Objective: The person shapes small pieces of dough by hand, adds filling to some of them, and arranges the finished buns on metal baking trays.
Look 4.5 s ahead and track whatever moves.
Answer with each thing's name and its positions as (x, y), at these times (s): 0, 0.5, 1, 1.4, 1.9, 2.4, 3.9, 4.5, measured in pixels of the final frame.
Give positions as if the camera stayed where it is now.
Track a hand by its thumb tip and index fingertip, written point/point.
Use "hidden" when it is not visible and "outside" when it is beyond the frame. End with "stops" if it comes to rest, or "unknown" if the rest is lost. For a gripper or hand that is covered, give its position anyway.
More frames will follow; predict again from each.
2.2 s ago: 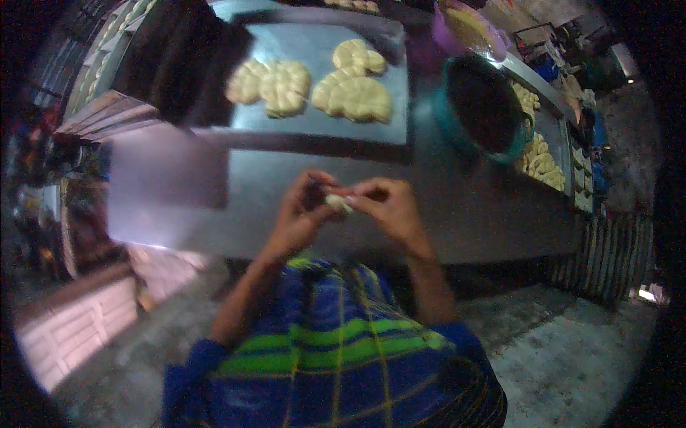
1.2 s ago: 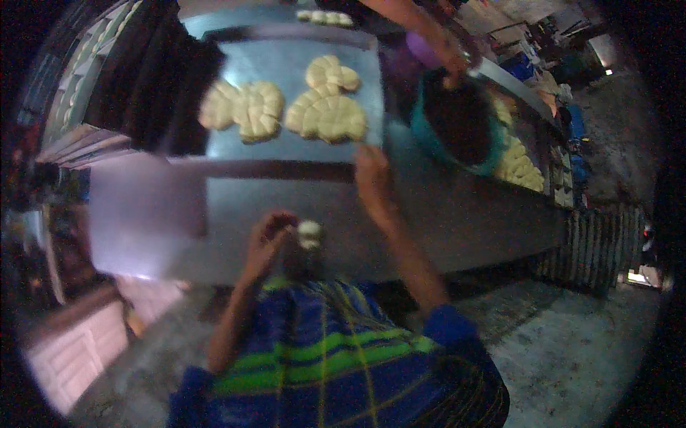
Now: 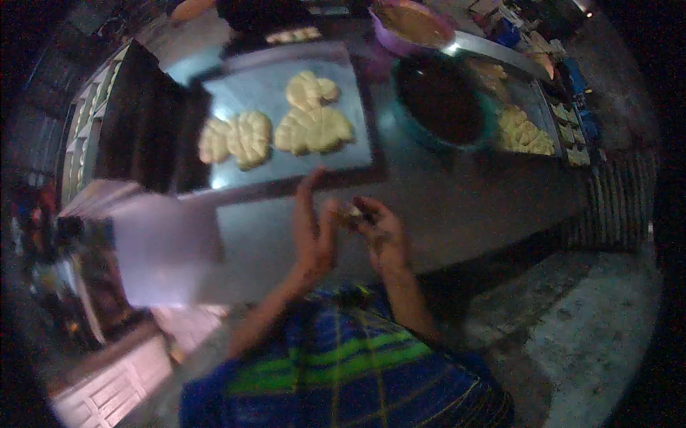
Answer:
small pale dough bun: (355, 214) (379, 230) (448, 116) (441, 137) (375, 175) (341, 194) (311, 211) (321, 210)
left hand: (345, 203)/(336, 174) (403, 241)/(396, 211) (317, 224)/(320, 221) (303, 235)/(305, 231) (343, 202)/(363, 199) (320, 207)/(335, 199) (301, 215)/(308, 203) (311, 206)/(317, 201)
right hand: (357, 218)/(355, 201) (375, 223)/(369, 207) (449, 120)/(444, 113) (437, 136)/(432, 132) (384, 175)/(375, 150) (358, 191)/(355, 165) (315, 226)/(322, 207) (330, 225)/(321, 210)

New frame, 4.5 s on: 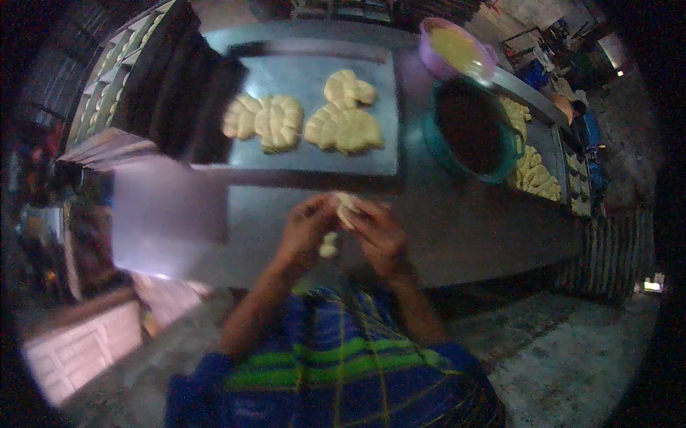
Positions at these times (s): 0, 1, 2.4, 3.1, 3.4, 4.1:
small pale dough bun: (345, 209) (343, 219) (345, 237) stops
small pale dough bun: hidden hidden (375, 137) (387, 201) (363, 212) (392, 250)
left hand: (335, 203)/(340, 199) (339, 218)/(341, 215) (280, 219)/(278, 204) (310, 198)/(325, 192) (343, 181)/(363, 174) (411, 259)/(407, 240)
right hand: (352, 226)/(349, 209) (351, 216)/(353, 210) (384, 146)/(377, 137) (386, 208)/(386, 192) (360, 221)/(363, 203) (393, 252)/(379, 223)

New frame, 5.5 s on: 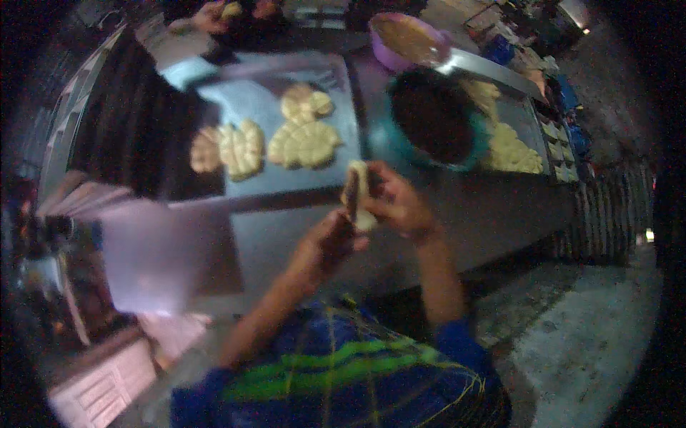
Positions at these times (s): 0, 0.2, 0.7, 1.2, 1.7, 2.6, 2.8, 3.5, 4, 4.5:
small pale dough bun: (358, 196) (341, 203) (320, 195) (323, 221) (309, 214) (320, 226) (317, 235) (318, 248) (326, 260) (327, 263)
left hand: (333, 213)/(354, 209) (319, 214)/(340, 207) (316, 203)/(311, 194) (309, 215)/(317, 213) (303, 222)/(307, 210) (309, 226)/(315, 221) (316, 236)/(318, 232) (321, 249)/(312, 210) (279, 250)/(277, 235) (268, 248)/(266, 238)
right hand: (365, 199)/(359, 167) (351, 207)/(346, 175) (341, 219)/(328, 201) (346, 220)/(338, 210) (318, 235)/(317, 213) (321, 230)/(319, 212) (320, 230)/(321, 221) (330, 241)/(328, 223) (340, 271)/(329, 260) (354, 165)/(345, 151)

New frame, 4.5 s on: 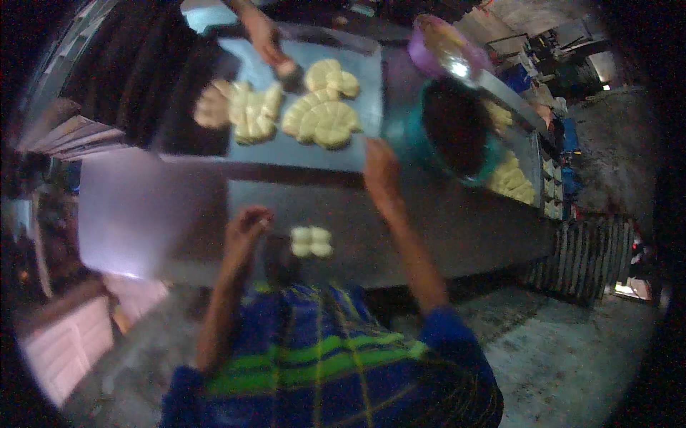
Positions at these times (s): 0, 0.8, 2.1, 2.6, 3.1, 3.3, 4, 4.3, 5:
small pale dough bun: hidden (407, 115) (471, 159) (443, 163) (410, 171) (371, 187) (340, 194) (343, 209) (324, 207)
left hand: (265, 223)/(264, 212) (275, 210)/(278, 204) (270, 193)/(279, 193) (260, 205)/(264, 202) (330, 200)/(344, 201) (340, 192)/(357, 195) (341, 199)/(337, 188) (335, 211)/(335, 205) (317, 200)/(323, 191)
right hand: (367, 156)/(363, 140) (416, 119)/(414, 109) (474, 164)/(471, 153) (445, 163)/(438, 158) (419, 181)/(410, 148) (382, 198)/(382, 157) (356, 223)/(351, 210) (355, 223)/(356, 200) (337, 222)/(333, 196)

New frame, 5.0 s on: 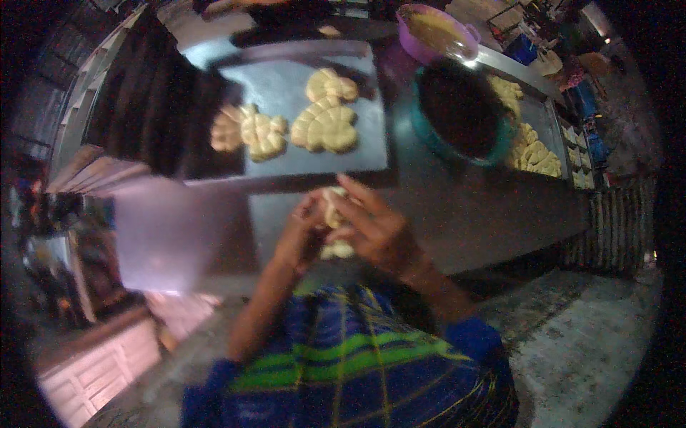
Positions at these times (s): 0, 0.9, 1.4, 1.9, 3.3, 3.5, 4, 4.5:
small pale dough bun: (333, 208) (337, 207) (346, 216) (349, 229) (364, 239) stops
small pale dough bun: hidden hidden hidden hidden (348, 117) (353, 117) (386, 94) (319, 189)
left hand: (326, 202)/(332, 193) (325, 201)/(332, 194) (337, 213)/(343, 212) (342, 223)/(342, 223) (269, 220)/(268, 211) (263, 224)/(262, 217) (278, 212)/(279, 204) (283, 160)/(323, 139)
right hand: (346, 220)/(334, 195) (341, 227)/(338, 211) (348, 219)/(347, 201) (350, 222)/(355, 220) (354, 121)/(352, 109) (345, 121)/(348, 108) (392, 93)/(392, 86) (326, 193)/(321, 175)

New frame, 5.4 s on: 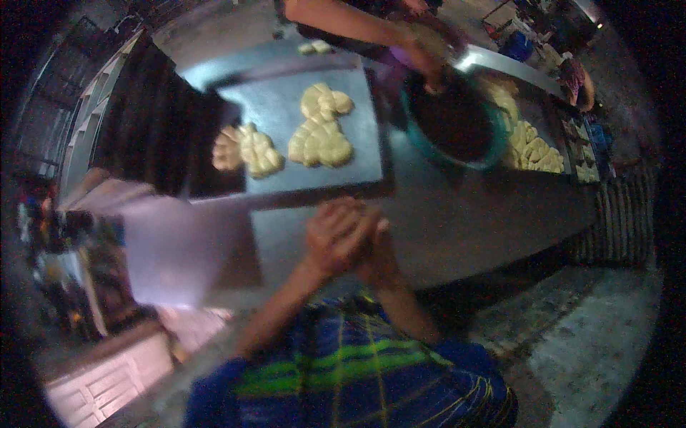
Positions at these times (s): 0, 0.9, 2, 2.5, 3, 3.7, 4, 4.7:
small pale dough bun: (359, 228) (475, 134) (363, 190) (346, 200) (330, 203) (333, 221) (323, 220) (326, 210)
left hand: (366, 224)/(372, 205) (283, 231)/(289, 228) (342, 209)/(359, 210) (315, 207)/(320, 205) (329, 207)/(312, 189) (324, 215)/(314, 185) (309, 208)/(325, 209) (321, 217)/(324, 202)
right hand: (347, 237)/(342, 222) (475, 136)/(471, 121) (369, 198)/(365, 161) (364, 204)/(365, 175) (349, 224)/(335, 210) (350, 218)/(346, 207) (339, 230)/(330, 211) (338, 218)/(338, 203)

